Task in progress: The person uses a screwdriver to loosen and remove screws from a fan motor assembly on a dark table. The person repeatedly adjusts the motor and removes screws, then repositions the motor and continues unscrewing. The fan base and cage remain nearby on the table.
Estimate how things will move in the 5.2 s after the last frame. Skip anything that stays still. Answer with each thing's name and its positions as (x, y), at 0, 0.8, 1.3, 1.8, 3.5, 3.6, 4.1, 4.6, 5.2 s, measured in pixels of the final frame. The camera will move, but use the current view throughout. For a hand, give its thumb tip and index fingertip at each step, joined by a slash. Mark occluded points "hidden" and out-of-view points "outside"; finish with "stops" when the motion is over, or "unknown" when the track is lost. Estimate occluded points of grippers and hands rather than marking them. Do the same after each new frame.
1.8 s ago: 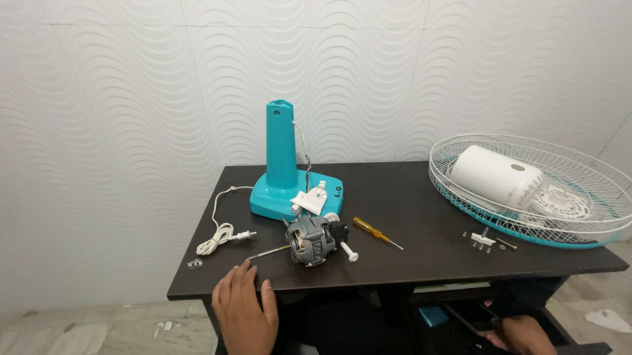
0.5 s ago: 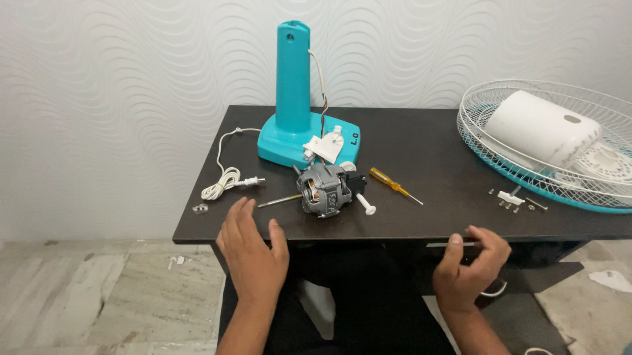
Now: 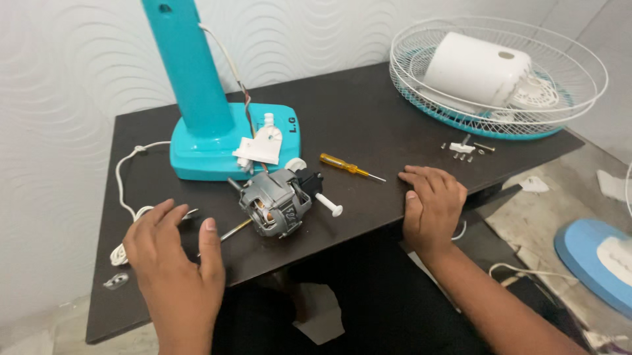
yellow-handled screwdriver: (351, 168) (351, 168) (351, 168) (351, 168) (384, 149) (376, 152) (373, 184) (360, 169) (374, 177)
grey metal fan motor: (275, 202) (275, 202) (275, 202) (275, 202) (275, 202) (275, 202) (294, 202) (300, 195) (300, 196)
dark desk drawer with metal handle: (460, 225) (459, 223) outside stops
left hand: (210, 228)/(182, 213) (206, 210)/(179, 203) (183, 216)/(160, 208) (237, 191)/(211, 174) unknown
right hand: (411, 195)/(404, 176) (471, 215)/(496, 208) (488, 204)/(498, 203) (512, 266)/(519, 268) (411, 159)/(396, 162) (404, 167)/(390, 167) (382, 169)/(364, 180) (371, 190)/(355, 167) (386, 181)/(368, 179)

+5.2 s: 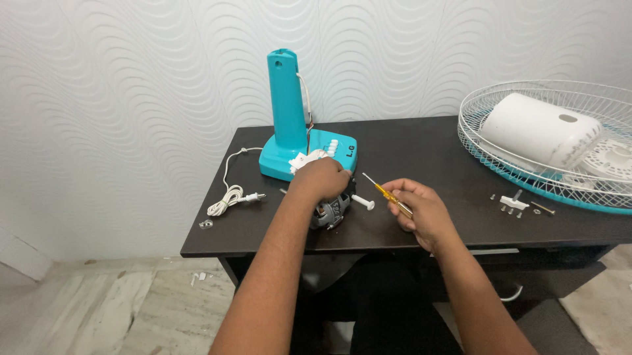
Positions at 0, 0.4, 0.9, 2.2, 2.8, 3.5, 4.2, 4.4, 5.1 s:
yellow-handled screwdriver: (389, 196) (376, 197) (375, 191) (376, 193) (379, 193) stops
right hand: (395, 192)/(381, 191) (385, 194)/(375, 196) (387, 189)/(378, 191) (390, 188)/(380, 193) (387, 188)/(384, 191) (378, 197)/(377, 192) (398, 181)/(389, 186) (404, 177)/(392, 185) (383, 187)/(382, 197)

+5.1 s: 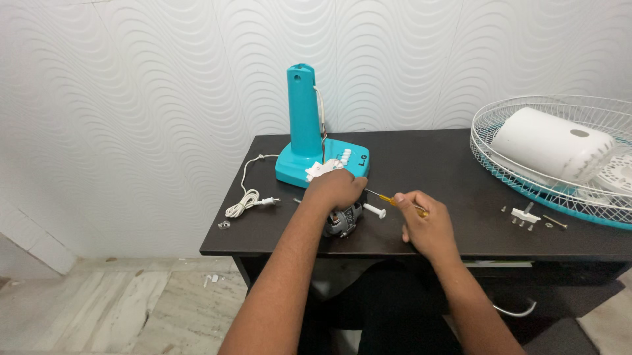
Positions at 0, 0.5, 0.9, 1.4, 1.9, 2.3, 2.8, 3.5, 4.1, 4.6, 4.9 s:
yellow-handled screwdriver: (394, 202) (393, 202) (400, 202) (400, 204) (401, 206) (397, 203) (396, 203) (429, 206) (393, 195) (404, 193) (401, 187)
right hand: (397, 197)/(395, 207) (396, 198)/(391, 200) (395, 203)/(394, 198) (393, 207)/(391, 201) (394, 209)/(392, 205) (403, 196)/(393, 200) (403, 195)/(393, 199) (424, 181)/(415, 206) (371, 194)/(377, 195) (386, 191)/(389, 193) (396, 190)/(393, 197)

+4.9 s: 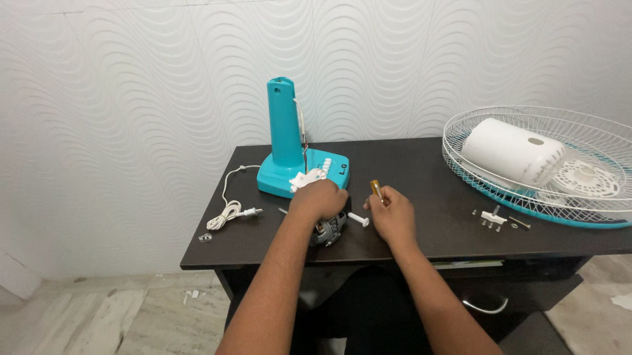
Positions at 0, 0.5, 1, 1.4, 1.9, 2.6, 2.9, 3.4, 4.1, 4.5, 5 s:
yellow-handled screwdriver: (379, 195) (382, 195) (386, 197) (368, 207) (368, 207) (368, 207) (368, 207) (368, 207) (379, 225) (366, 235) (369, 236)
small metal screw: hidden hidden hidden (402, 186) (508, 232) (503, 228) stops
right hand: (374, 197)/(371, 204) (376, 197)/(372, 202) (377, 201)/(381, 196) (407, 190)/(407, 182) (511, 236)/(516, 230) (504, 231)/(506, 225) (520, 244)/(524, 236) (406, 251)/(407, 244) (380, 228)/(380, 225) (371, 234)/(371, 241) (375, 235)/(373, 244)

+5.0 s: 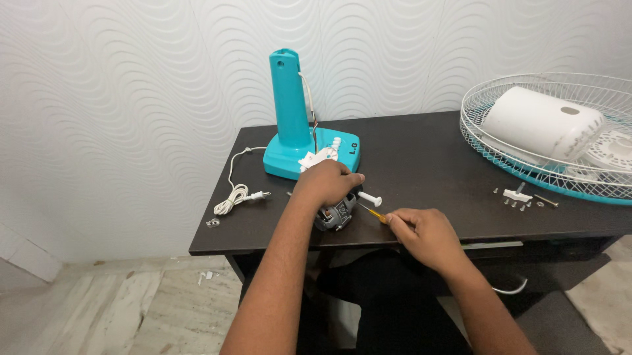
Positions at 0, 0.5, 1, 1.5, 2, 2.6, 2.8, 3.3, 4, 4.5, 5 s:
left hand: (362, 179)/(349, 186) (364, 182)/(348, 189) (363, 179)/(348, 188) (363, 179)/(347, 187) (362, 178)/(347, 185) (361, 178)/(345, 186) (361, 178)/(345, 186) (362, 180)/(347, 186) (361, 177)/(346, 184) (360, 177)/(337, 158) (359, 182)/(335, 166)
right hand: (390, 218)/(388, 227) (384, 220)/(383, 217) (384, 213)/(389, 217) (381, 219)/(386, 214) (380, 219)/(384, 212) (376, 227)/(382, 213) (381, 217)/(384, 212) (380, 220)/(382, 212) (378, 225)/(378, 209) (376, 221)/(384, 212) (379, 221)/(384, 216)

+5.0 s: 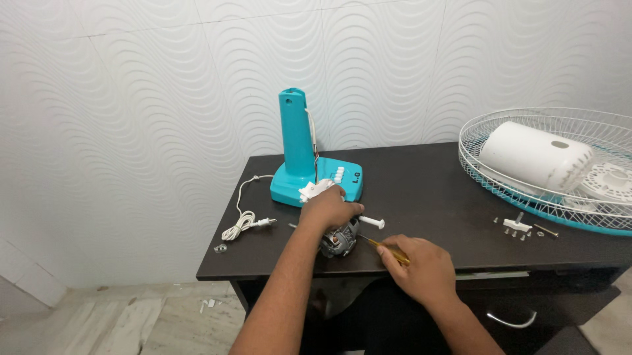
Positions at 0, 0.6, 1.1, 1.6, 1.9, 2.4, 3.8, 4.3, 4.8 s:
yellow-handled screwdriver: (386, 250) (396, 219) (391, 222) (390, 236) (384, 243) (386, 239) (395, 241) (392, 245) (391, 245)
left hand: (362, 211)/(339, 195) (361, 215)/(346, 199) (366, 217)/(351, 202) (357, 208)/(341, 196) stops
right hand: (382, 249)/(387, 244) (397, 223)/(387, 219) (380, 235)/(386, 235) (392, 241)/(388, 224) (392, 248)/(391, 248) (396, 240)/(389, 244) (387, 243)/(387, 232) (385, 247)/(382, 234) (384, 249)/(382, 235)

